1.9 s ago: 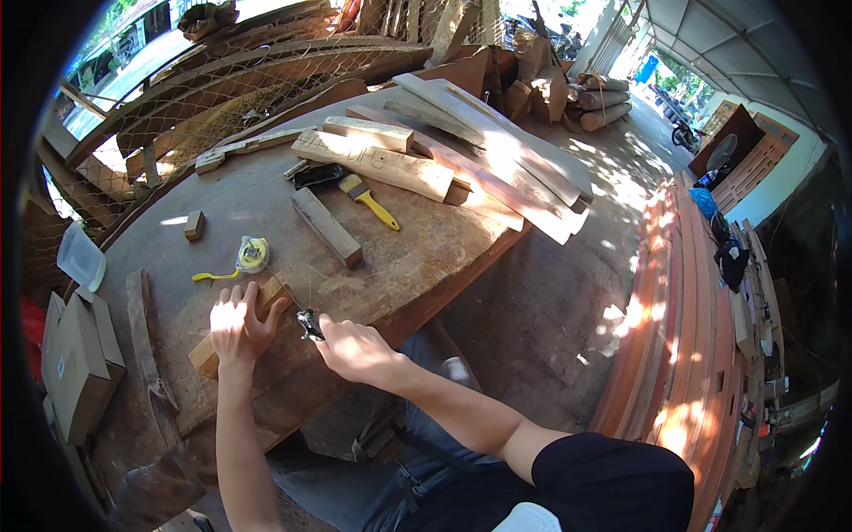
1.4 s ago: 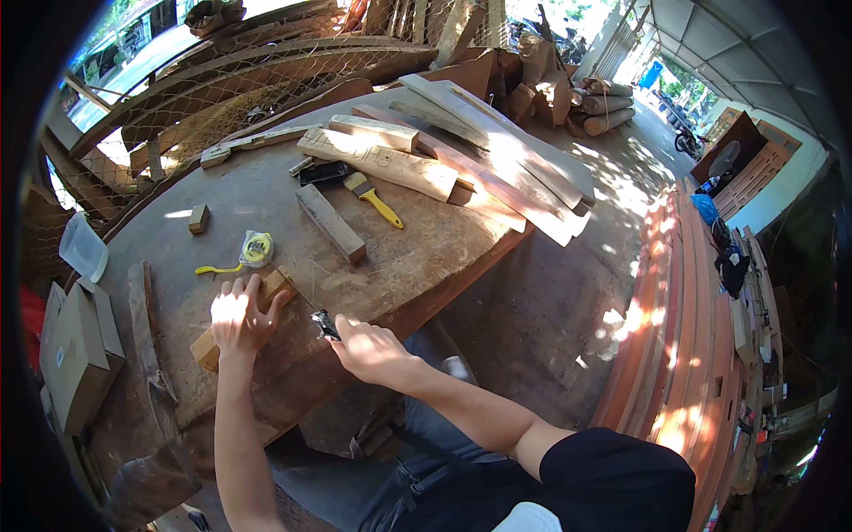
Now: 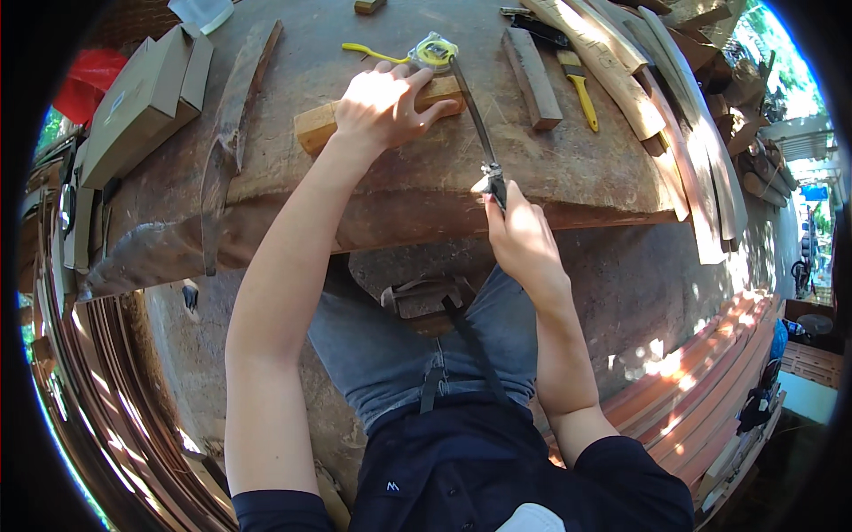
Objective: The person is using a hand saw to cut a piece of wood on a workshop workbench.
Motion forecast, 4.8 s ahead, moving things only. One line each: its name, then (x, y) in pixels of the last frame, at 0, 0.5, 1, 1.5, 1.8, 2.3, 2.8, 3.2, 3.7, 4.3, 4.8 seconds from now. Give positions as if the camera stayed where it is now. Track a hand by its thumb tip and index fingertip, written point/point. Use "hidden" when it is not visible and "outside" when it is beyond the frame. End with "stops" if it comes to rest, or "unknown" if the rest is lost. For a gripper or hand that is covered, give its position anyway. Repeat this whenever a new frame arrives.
hand saw with black handle: (493, 170) (487, 168) (471, 115) (481, 147) (469, 121) (463, 107) (466, 111) (489, 172) (481, 162) (489, 178) (478, 141)
right hand: (483, 197)/(494, 189) (479, 196)/(492, 196) (471, 141)/(478, 146) (478, 176)/(488, 179) (469, 146)/(482, 153) (463, 128)/(475, 139) (464, 133)/(477, 138) (480, 196)/(491, 193) (476, 193)/(490, 190) (481, 208)/(495, 206) (472, 172)/(484, 171)

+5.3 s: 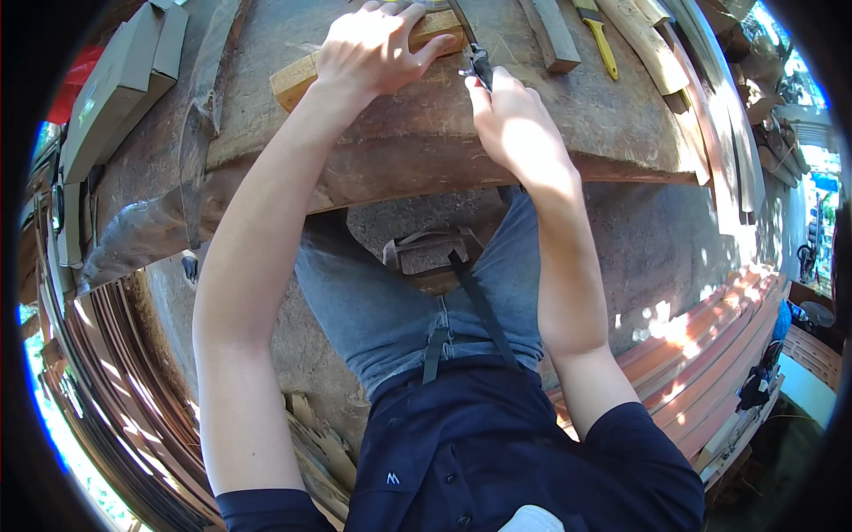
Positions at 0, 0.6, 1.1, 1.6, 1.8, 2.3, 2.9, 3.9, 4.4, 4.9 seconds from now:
hand saw with black handle: (478, 56) (474, 67) (473, 60) (480, 58) (493, 91) (492, 75) (497, 97) (477, 63) (473, 37) (472, 35)
right hand: (479, 86)/(491, 93) (472, 103)/(489, 107) (471, 93)/(488, 101) (478, 86)/(495, 96) (491, 126)/(506, 128) (490, 104)/(507, 119) (493, 132)/(510, 137) (476, 94)/(490, 107) (472, 63)/(488, 78) (474, 53)/(484, 80)

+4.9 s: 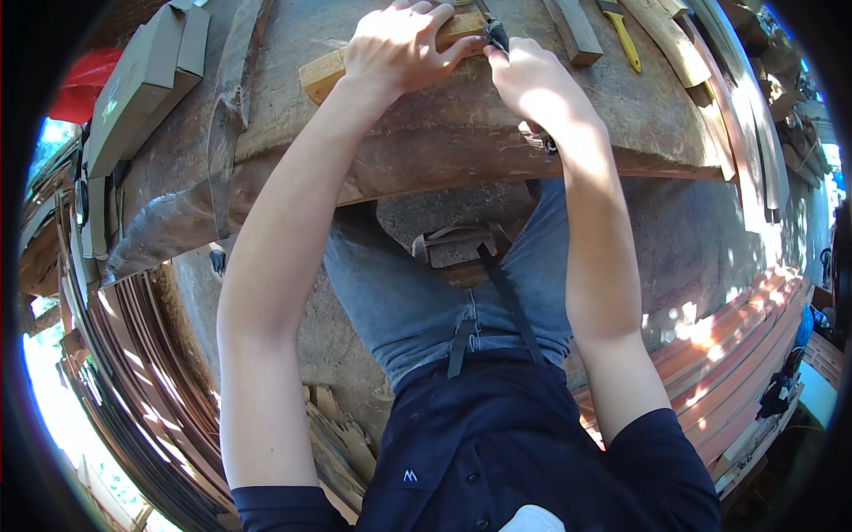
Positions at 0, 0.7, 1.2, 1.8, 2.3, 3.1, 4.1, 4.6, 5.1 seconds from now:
hand saw with black handle: (494, 29) (508, 63) (499, 53) (519, 79) (508, 67) (498, 46) (503, 66) (529, 105) (567, 151)
left hand: (480, 41)/(451, 8) (473, 37)/(447, 6) (473, 36)/(446, 6) (471, 28)/outside (472, 33)/(447, 2) (471, 32)/(445, 4) (448, 22)/(422, 3) (457, 24)/outside (465, 29)/(435, 11)
right hand: (497, 47)/(508, 74) (509, 84)/(523, 103) (500, 72)/(516, 97) (513, 113)/(528, 124) (511, 102)/(523, 110) (493, 56)/(509, 74) (501, 101)/(518, 97) (518, 143)/(529, 144) (547, 191)/(562, 176)

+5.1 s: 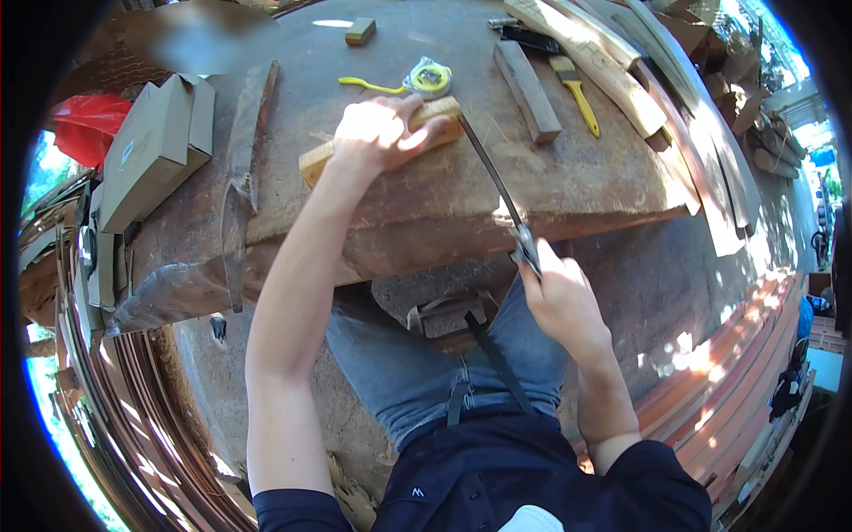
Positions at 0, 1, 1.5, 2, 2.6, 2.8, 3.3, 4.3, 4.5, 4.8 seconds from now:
light wooden block: (381, 140) (295, 147) stops
hand saw with black handle: (523, 235) (530, 146) (515, 155) stops
yellow-handled paintbrush: (575, 92) (575, 92) (572, 89) (567, 76) (523, 139) (516, 124) (484, 115) (413, 86) (393, 104) (438, 121)
left hand: (440, 123)/(414, 104) (337, 106)/(305, 113) (349, 100)/(310, 115) (349, 101)/(310, 111) (356, 101)/(314, 110) (354, 101)/(311, 110) (357, 102)/(311, 109) (346, 96)/(311, 112) (347, 95)/(313, 111) (350, 91)/(314, 104)
right hand: (520, 263)/(533, 247) (551, 176)/(555, 145) (586, 114)/(601, 116) (587, 64)/(585, 64) (522, 140)/(523, 132) (513, 122)/(518, 118) (483, 117)/(482, 110) (411, 96)/(403, 87) (400, 110)/(391, 104) (440, 121)/(435, 121)

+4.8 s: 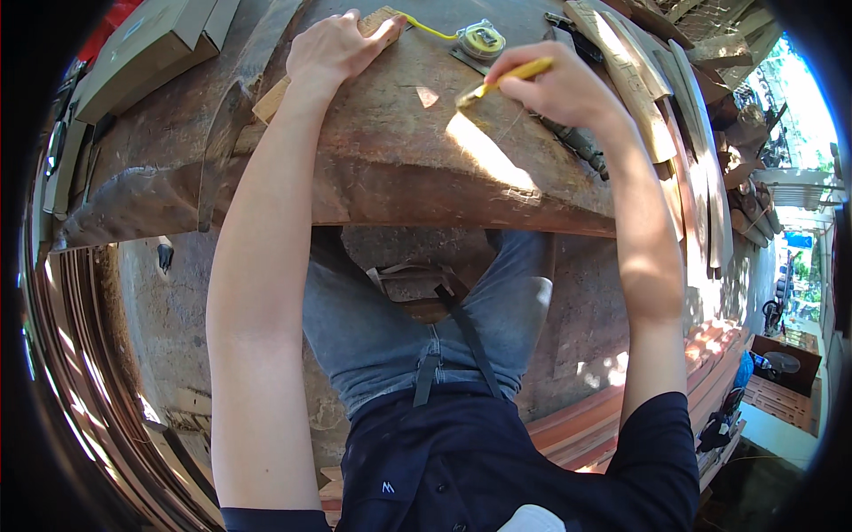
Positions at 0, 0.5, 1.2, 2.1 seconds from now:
yellow-handled paintbrush: (503, 81) (471, 95) (537, 89) (531, 89)
left hand: (406, 24)/(355, 28) (378, 23)/(352, 29) (387, 29)/(351, 25) (390, 30)/(355, 21)
right hand: (497, 83)/(488, 81) (472, 97)/(459, 92) (531, 97)/(522, 87) (543, 85)/(522, 85)

